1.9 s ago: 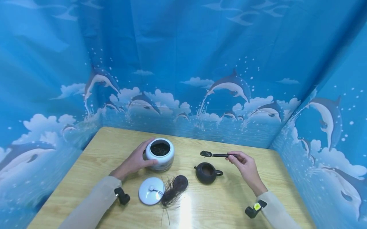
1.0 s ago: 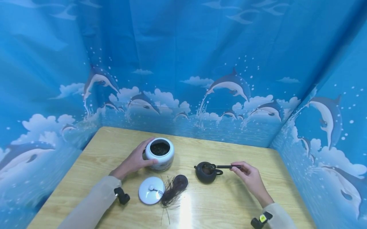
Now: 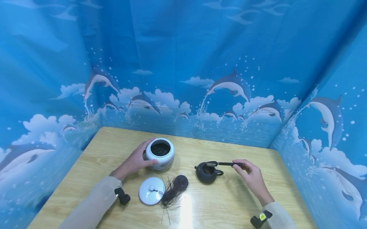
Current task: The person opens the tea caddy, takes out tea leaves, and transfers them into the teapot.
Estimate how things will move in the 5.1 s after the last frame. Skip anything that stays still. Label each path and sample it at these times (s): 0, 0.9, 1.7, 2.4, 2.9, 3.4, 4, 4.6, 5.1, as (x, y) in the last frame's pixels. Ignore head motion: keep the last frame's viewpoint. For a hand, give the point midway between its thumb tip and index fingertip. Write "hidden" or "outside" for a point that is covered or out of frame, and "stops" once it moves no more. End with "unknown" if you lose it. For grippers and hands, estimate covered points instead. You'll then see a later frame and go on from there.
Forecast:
dark wooden tea scoop: (224, 163) (206, 153) (188, 143) (177, 142) (173, 144) (171, 146) (170, 147) (172, 146) (174, 144)
right hand: (233, 164) (214, 153) (195, 142) (181, 141) (172, 144) (169, 146) (169, 147) (174, 144) (178, 142)

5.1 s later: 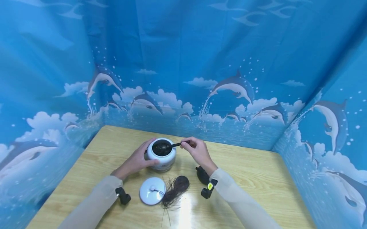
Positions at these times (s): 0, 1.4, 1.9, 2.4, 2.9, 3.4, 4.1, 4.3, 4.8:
dark wooden tea scoop: (176, 144) (199, 144) (213, 149) (222, 156) (225, 164) (227, 171) (226, 168) (227, 168) (229, 168)
right hand: (180, 142) (208, 143) (222, 148) (231, 155) (235, 165) (236, 171) (235, 171) (236, 170) (239, 170)

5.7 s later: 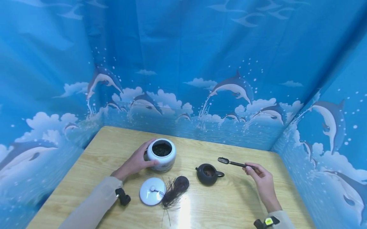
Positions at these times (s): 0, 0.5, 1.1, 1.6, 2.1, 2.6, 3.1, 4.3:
dark wooden tea scoop: (236, 164) (245, 161) (252, 165) (251, 168) (250, 168) (249, 170) stops
right hand: (246, 165) (254, 163) (259, 166) (259, 169) (258, 171) (257, 173) (255, 176) (250, 164)

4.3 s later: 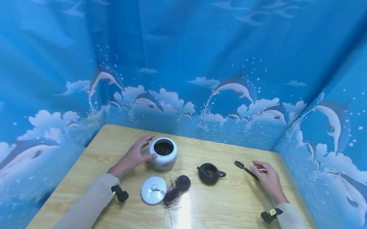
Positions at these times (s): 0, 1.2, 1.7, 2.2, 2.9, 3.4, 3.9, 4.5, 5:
dark clay teapot lid: (183, 183) (183, 183) (183, 183) (183, 183) (183, 183) (183, 182) (187, 180) (189, 178) (195, 173)
left hand: (155, 145) (170, 142) (185, 148) (190, 164) (187, 177) (184, 181) (186, 180) (188, 177) (194, 173)
right hand: (252, 164) (227, 159) (215, 162) (211, 167) (208, 170) stops

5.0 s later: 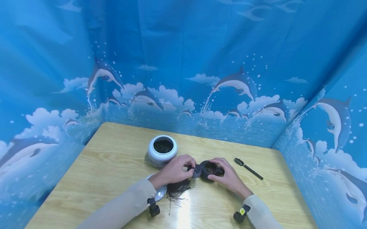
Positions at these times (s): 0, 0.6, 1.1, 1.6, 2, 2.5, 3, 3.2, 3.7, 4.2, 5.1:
dark clay teapot lid: (195, 170) (205, 167) (211, 167) stops
left hand: (194, 170) (204, 166) (211, 166) (212, 166) (212, 166) (212, 166) (211, 165) (210, 163) (205, 153) (192, 140) (166, 138)
right hand: (208, 168) (208, 168) (208, 168) (209, 168) (209, 168) (209, 168) (209, 168) (209, 166) (205, 160) (194, 159) (176, 167)

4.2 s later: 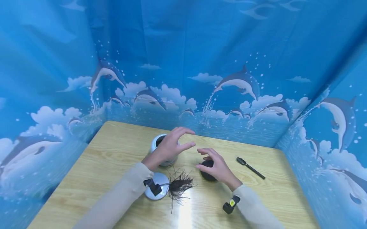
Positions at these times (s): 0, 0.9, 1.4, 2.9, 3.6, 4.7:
white ceramic caddy lid with tassel: (156, 186) (156, 186) (156, 186) (155, 185) (159, 181) (171, 160)
left hand: (194, 139) (168, 137) (163, 143) unknown
right hand: (196, 158) (178, 166) (167, 175) (153, 186) (156, 182) (173, 159)

